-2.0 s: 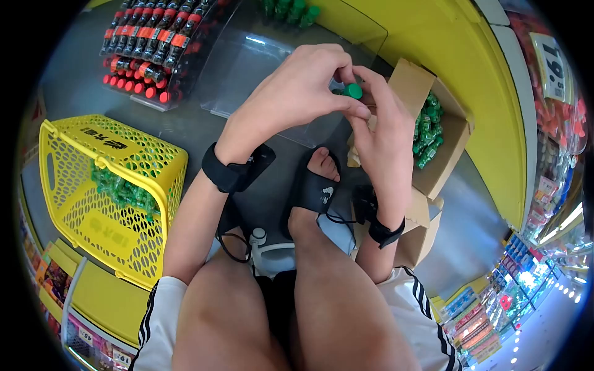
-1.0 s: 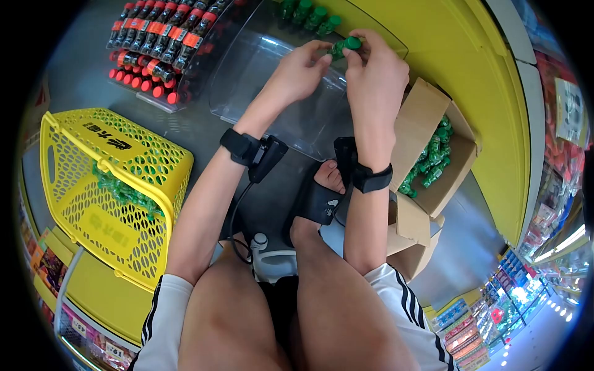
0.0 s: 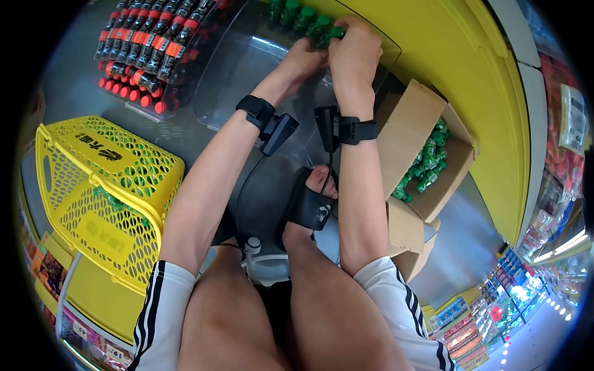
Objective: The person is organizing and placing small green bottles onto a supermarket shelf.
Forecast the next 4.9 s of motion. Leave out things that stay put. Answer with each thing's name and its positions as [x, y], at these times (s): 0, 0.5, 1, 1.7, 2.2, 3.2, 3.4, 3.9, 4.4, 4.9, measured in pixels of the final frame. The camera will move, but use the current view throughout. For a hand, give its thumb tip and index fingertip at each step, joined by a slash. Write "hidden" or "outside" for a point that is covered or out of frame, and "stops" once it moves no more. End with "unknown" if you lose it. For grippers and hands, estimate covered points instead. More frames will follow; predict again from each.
left hand: [330, 51]/[328, 39] [328, 52]/[323, 40] [322, 55]/[322, 40] [338, 86]/[342, 73] [391, 178]/[402, 171] [376, 204]/[393, 189] [373, 193]/[391, 182] [366, 155]/[381, 153] [373, 144]/[384, 138] [381, 148]/[384, 144]
right hand: [334, 35]/[339, 23] [340, 30]/[340, 20] [334, 27]/[340, 22] [331, 75]/[327, 58] [402, 213]/[415, 195] [398, 211]/[402, 199] [397, 206]/[400, 199] [381, 186]/[388, 181] [378, 176]/[384, 177] [377, 176]/[382, 169]

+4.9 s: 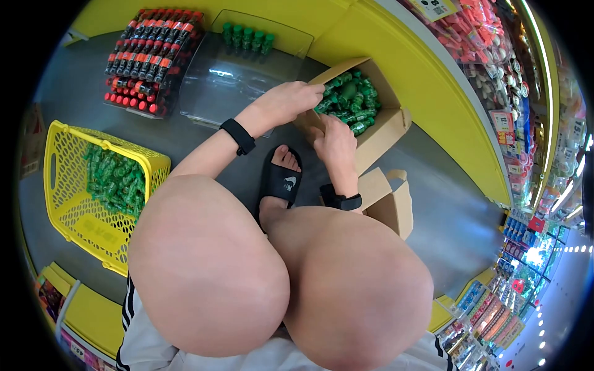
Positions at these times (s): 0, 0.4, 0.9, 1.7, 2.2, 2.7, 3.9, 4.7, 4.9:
left hand: [309, 101]/[311, 98] [297, 120]/[299, 113] [296, 129]/[303, 116] [287, 143]/[301, 126] [289, 142]/[297, 131] [291, 146]/[294, 132] [313, 129]/[315, 125] [315, 125]/[341, 129] [314, 123]/[343, 126]
right hand: [317, 128]/[319, 122] [318, 142]/[318, 128] [315, 151]/[323, 129] [316, 166]/[327, 137] [317, 165]/[327, 139] [317, 172]/[327, 131] [347, 147]/[340, 139] [353, 151]/[346, 136] [357, 148]/[347, 133]

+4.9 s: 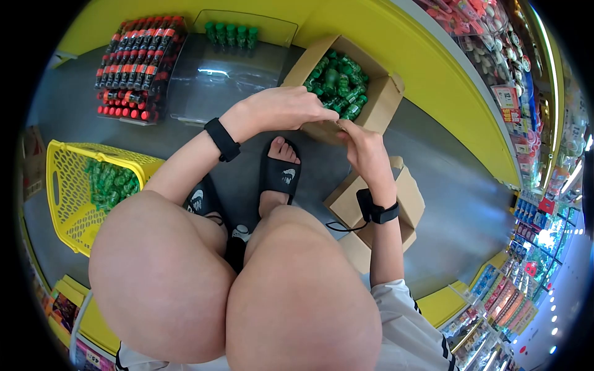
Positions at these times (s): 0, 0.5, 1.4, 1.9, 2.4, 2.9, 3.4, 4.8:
left hand: [302, 112]/[332, 113] [305, 107]/[333, 109] [329, 128]/[314, 121] [303, 153]/[306, 122] [301, 122]/[300, 121] [294, 132]/[303, 122] [295, 130]/[303, 120] [315, 132]/[309, 116]
right hand: [350, 134]/[338, 119] [349, 133]/[336, 111] [331, 133]/[333, 119] [313, 157]/[322, 122] [318, 141]/[325, 135] [314, 154]/[322, 123] [316, 152]/[323, 131] [333, 134]/[340, 121]

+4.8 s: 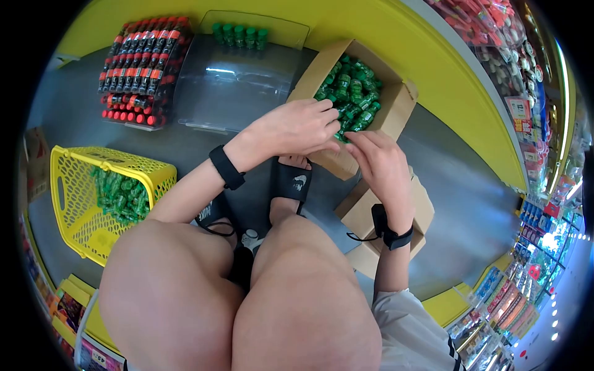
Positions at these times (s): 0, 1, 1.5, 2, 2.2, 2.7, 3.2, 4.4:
small green bottle: hidden [360, 93] [359, 90] [361, 91] [354, 91] [357, 95] [341, 84] [269, 47]
left hand: [328, 143]/[321, 127] [334, 93]/[339, 91] [339, 95]/[342, 95] [346, 106]/[363, 95] [344, 106]/[356, 96] [328, 101]/[351, 83] [300, 79]/[319, 63] [261, 69]/[261, 68]
right hand: [347, 146]/[353, 132] [360, 102]/[366, 90] [359, 99]/[367, 92] [363, 100]/[366, 90] [360, 103]/[358, 88] [362, 109]/[356, 90] [346, 94]/[346, 83] [266, 47]/[273, 38]

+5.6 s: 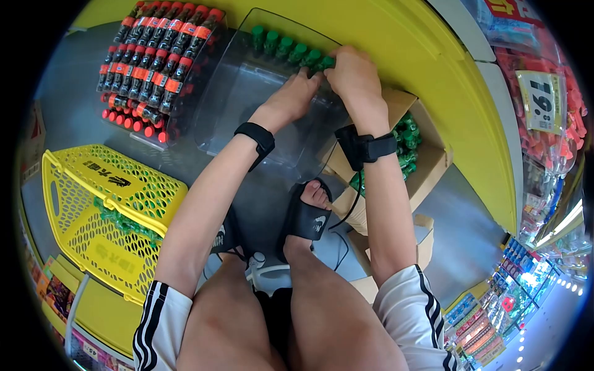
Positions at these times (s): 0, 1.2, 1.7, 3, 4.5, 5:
small green bottle: hidden hidden hidden hidden [406, 182] [390, 165]
left hand: [303, 95]/[320, 74] [378, 128]/[378, 120] [399, 167]/[400, 162] [387, 176]/[396, 166] [379, 176]/[388, 170] [358, 152]/[372, 144]
right hand: [331, 67]/[337, 58] [386, 132]/[393, 129] [406, 165]/[408, 159] [379, 186]/[385, 179] [409, 185]/[415, 173] [397, 175]/[403, 161]

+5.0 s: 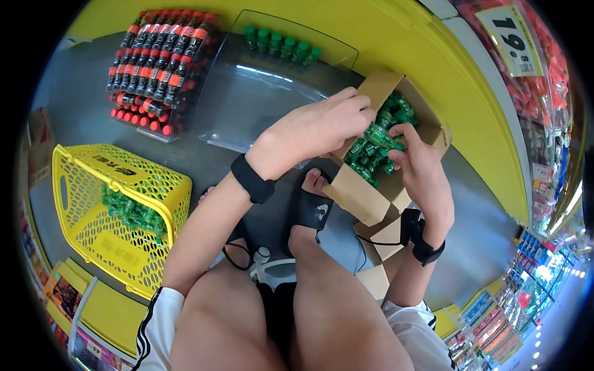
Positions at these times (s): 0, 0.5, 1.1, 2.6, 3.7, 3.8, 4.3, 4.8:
small green bottle: [382, 138] [339, 109] [327, 72] [324, 64] [326, 61] [326, 61] [327, 61] [323, 65]
left hand: [350, 128]/[362, 119] [310, 105]/[330, 94] [321, 87]/[314, 75] [313, 94]/[325, 74] [308, 82]/[313, 71] [304, 82]/[310, 70] [304, 81]/[306, 65] [304, 81]/[307, 71]
right hand: [391, 148]/[394, 133] [343, 108]/[355, 102] [321, 63]/[332, 55] [339, 63]/[333, 50] [330, 65]/[335, 60] [331, 65]/[335, 58] [331, 65]/[335, 57] [325, 53]/[329, 49]

